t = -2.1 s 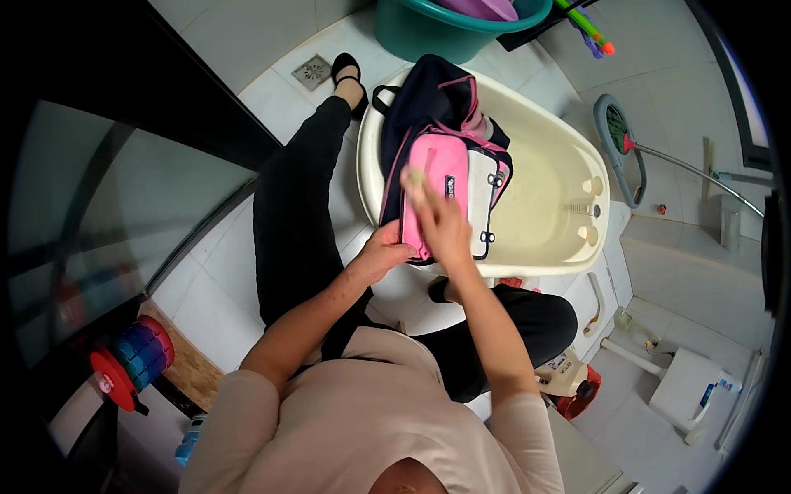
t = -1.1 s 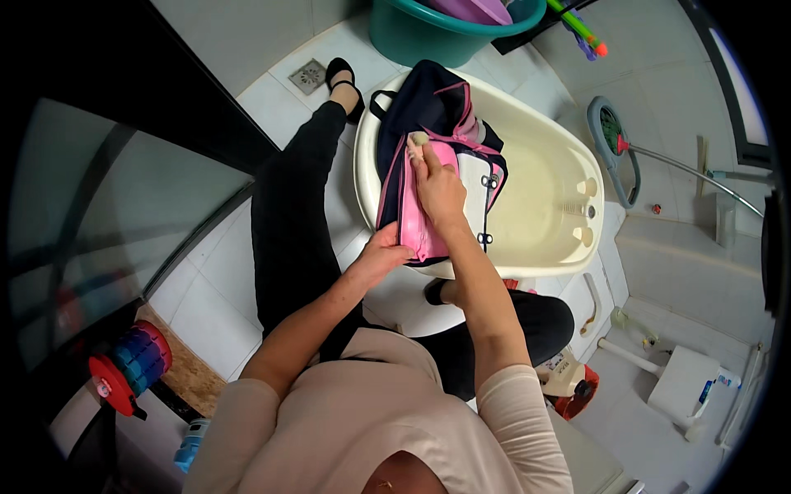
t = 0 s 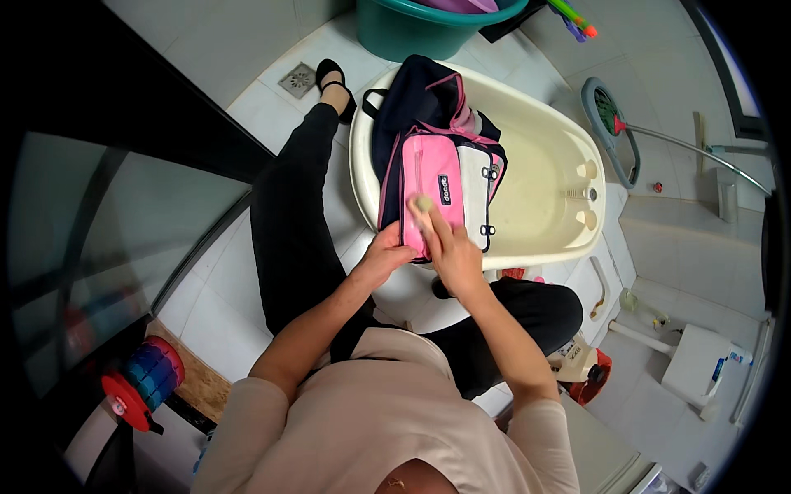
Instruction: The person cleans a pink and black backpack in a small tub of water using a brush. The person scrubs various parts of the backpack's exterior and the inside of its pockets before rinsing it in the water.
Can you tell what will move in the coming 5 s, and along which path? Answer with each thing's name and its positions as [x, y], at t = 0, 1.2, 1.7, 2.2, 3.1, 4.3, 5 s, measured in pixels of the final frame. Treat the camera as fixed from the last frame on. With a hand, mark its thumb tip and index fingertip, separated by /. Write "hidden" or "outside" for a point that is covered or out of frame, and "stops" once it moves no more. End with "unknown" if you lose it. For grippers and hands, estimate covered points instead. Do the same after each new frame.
peach scrub brush: [421, 214] [524, 296] [521, 297] [525, 293] [550, 291] [424, 184] [426, 197]
left hand: [412, 250]/[421, 220] [403, 220]/[397, 193] [507, 279]/[524, 265] [522, 294]/[537, 289] [517, 264]/[533, 252] [398, 204]/[403, 193] [399, 206]/[402, 193]
right hand: [428, 230]/[433, 210] [529, 299]/[518, 293] [527, 302]/[519, 293] [529, 300]/[522, 289] [554, 296]/[548, 285] [431, 199]/[435, 180] [433, 217]/[435, 198]

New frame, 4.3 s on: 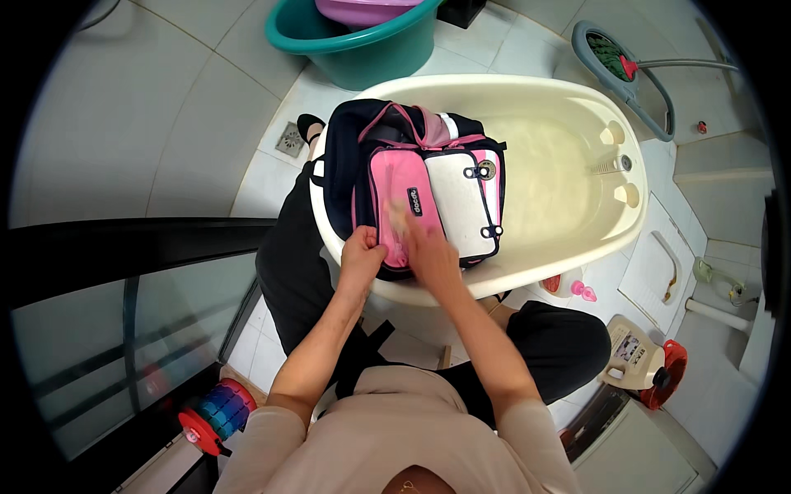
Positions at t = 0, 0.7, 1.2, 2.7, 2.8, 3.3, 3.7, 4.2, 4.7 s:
pink and black backpack: [414, 185] [410, 187] [416, 185] [427, 183] stops
peach scrub brush: [398, 220] [402, 233] [434, 253] [416, 230] [416, 211] [404, 214] [402, 209] [410, 241] [435, 234]
left hand: [381, 246]/[381, 234] [383, 247]/[385, 233] [399, 225]/[388, 213] [395, 196]/[418, 198] [396, 196]/[419, 198] [389, 195]/[414, 196] [388, 193]/[413, 193] [387, 195]/[416, 193] [405, 203]/[424, 203]
right hand: [409, 234]/[409, 213] [413, 252]/[413, 231] [440, 270]/[446, 248] [414, 254]/[421, 228] [414, 249]/[422, 222] [406, 249]/[413, 222] [407, 244]/[413, 217] [416, 270]/[421, 241] [427, 261]/[446, 234]

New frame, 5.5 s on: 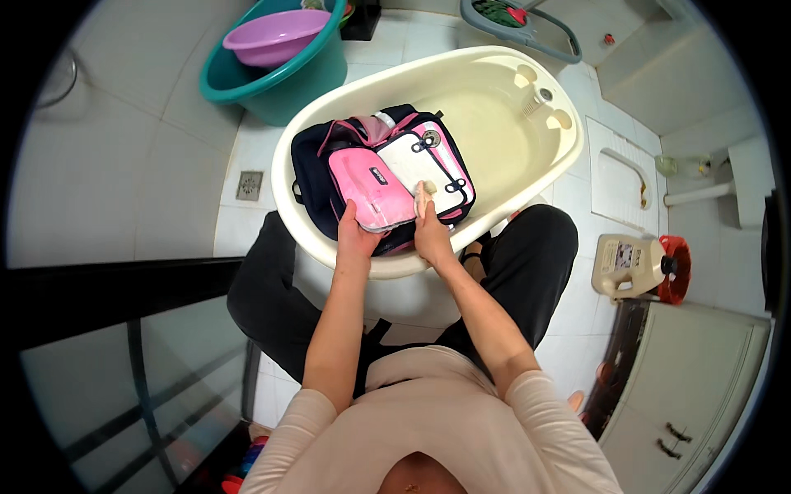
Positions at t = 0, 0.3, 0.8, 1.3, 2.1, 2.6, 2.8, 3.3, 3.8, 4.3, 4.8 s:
pink and black backpack: [381, 175] [381, 177] [376, 177] [376, 177] [378, 177] [375, 181] [384, 169] [379, 148] [371, 183] [363, 184] [365, 179]
peach scrub brush: [423, 198] [417, 201] [391, 210] [391, 219] [393, 223] [395, 208] [422, 199] [413, 183] [361, 155] [358, 188] [349, 207]
left hand: [345, 197]/[364, 189] [344, 198]/[363, 189] [341, 198]/[360, 189] [340, 197]/[361, 190] [343, 193]/[367, 188] [345, 168]/[349, 167] [351, 154]/[355, 152] [340, 172]/[344, 160] [353, 225]/[354, 212] [370, 232]/[360, 204] [377, 230]/[367, 207]
right hand: [410, 224]/[424, 203] [406, 226]/[421, 205] [388, 240]/[401, 218] [394, 242]/[404, 222] [398, 244]/[404, 225] [395, 230]/[406, 213] [407, 222]/[424, 207] [401, 217]/[420, 188] [376, 199]/[371, 168] [386, 222]/[369, 192] [385, 225]/[363, 200]

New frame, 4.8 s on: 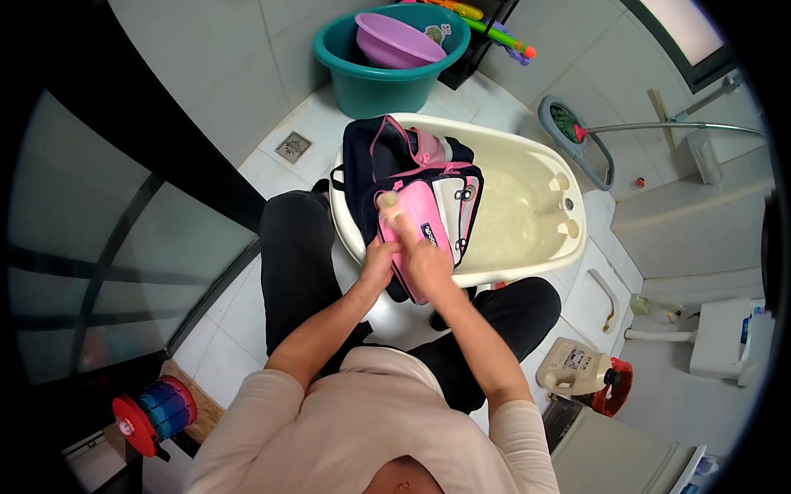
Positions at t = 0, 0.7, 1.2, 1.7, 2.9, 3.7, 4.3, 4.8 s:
peach scrub brush: [392, 211] [388, 220] [441, 198] [432, 197] [414, 237] [437, 261] [448, 230] [442, 211]
left hand: [400, 242]/[400, 221] [408, 247]/[408, 223] [417, 249]/[419, 221] [417, 249]/[420, 220] [409, 254]/[413, 221] [390, 221]/[409, 217] [387, 215]/[405, 214] [413, 212]/[413, 211]
right hand: [412, 241]/[406, 212] [410, 245]/[404, 218] [442, 227]/[444, 203] [425, 226]/[430, 204] [418, 263]/[421, 239] [434, 278]/[439, 258] [440, 248]/[450, 246] [427, 238]/[427, 243]

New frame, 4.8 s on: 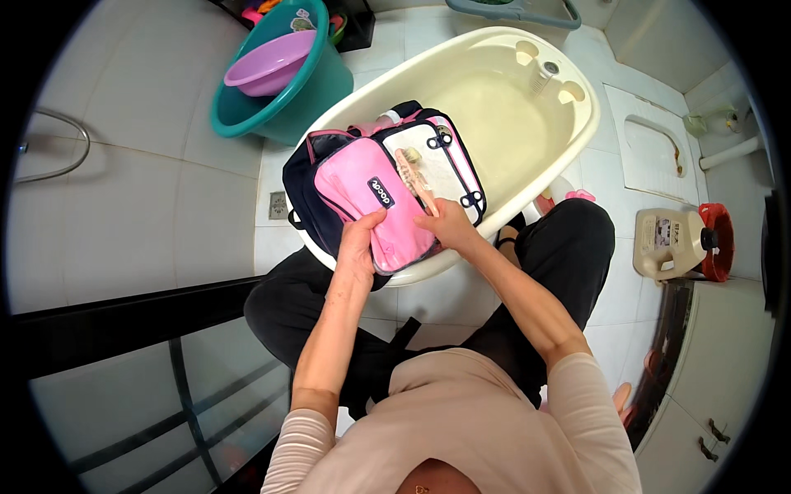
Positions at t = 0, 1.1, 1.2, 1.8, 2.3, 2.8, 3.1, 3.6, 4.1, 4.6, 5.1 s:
pink and black backpack: [386, 191] [354, 204] [350, 206] [355, 202] [359, 200] [362, 199] [356, 205] [356, 204] [367, 198] [364, 202] [363, 203]
peach scrub brush: [414, 180] [366, 211] [371, 243] [375, 240] [370, 218] [377, 206] [409, 241] [398, 260] [393, 226] [362, 237] [400, 257]
left hand: [381, 207]/[385, 203] [337, 245]/[335, 231] [344, 251]/[342, 238] [351, 258]/[346, 247] [358, 258]/[352, 246] [356, 256]/[355, 244] [354, 259]/[355, 248] [355, 256]/[355, 246] [364, 250]/[366, 239] stops
right hand: [415, 218]/[422, 220] [381, 248]/[386, 228] [399, 273]/[395, 243] [400, 254]/[387, 228] [387, 239]/[382, 213] [395, 228]/[390, 206] [422, 258]/[415, 234] [420, 281]/[412, 253] [408, 265]/[404, 232] [392, 267]/[376, 237] [421, 283]/[412, 255]

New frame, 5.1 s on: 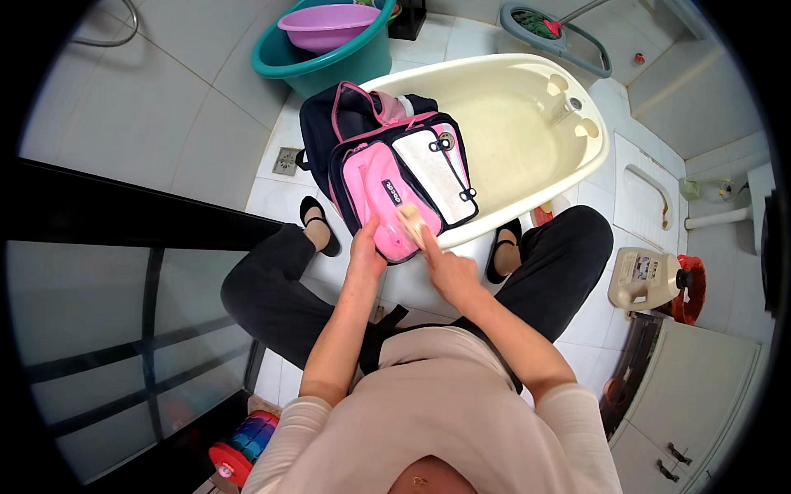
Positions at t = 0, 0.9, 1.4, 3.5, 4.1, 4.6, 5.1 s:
peach scrub brush: [413, 225] [438, 226] [441, 220] [422, 211] [403, 229] [394, 219] [420, 250]
left hand: [372, 210]/[384, 205] [374, 212]/[387, 204] [378, 207]/[395, 198] [388, 212]/[413, 203] stops
right hand: [426, 254]/[425, 225] [444, 251]/[447, 224] [444, 252]/[453, 223] [429, 245]/[427, 216] [418, 255]/[409, 226] [414, 248]/[403, 221] [434, 273]/[420, 244]

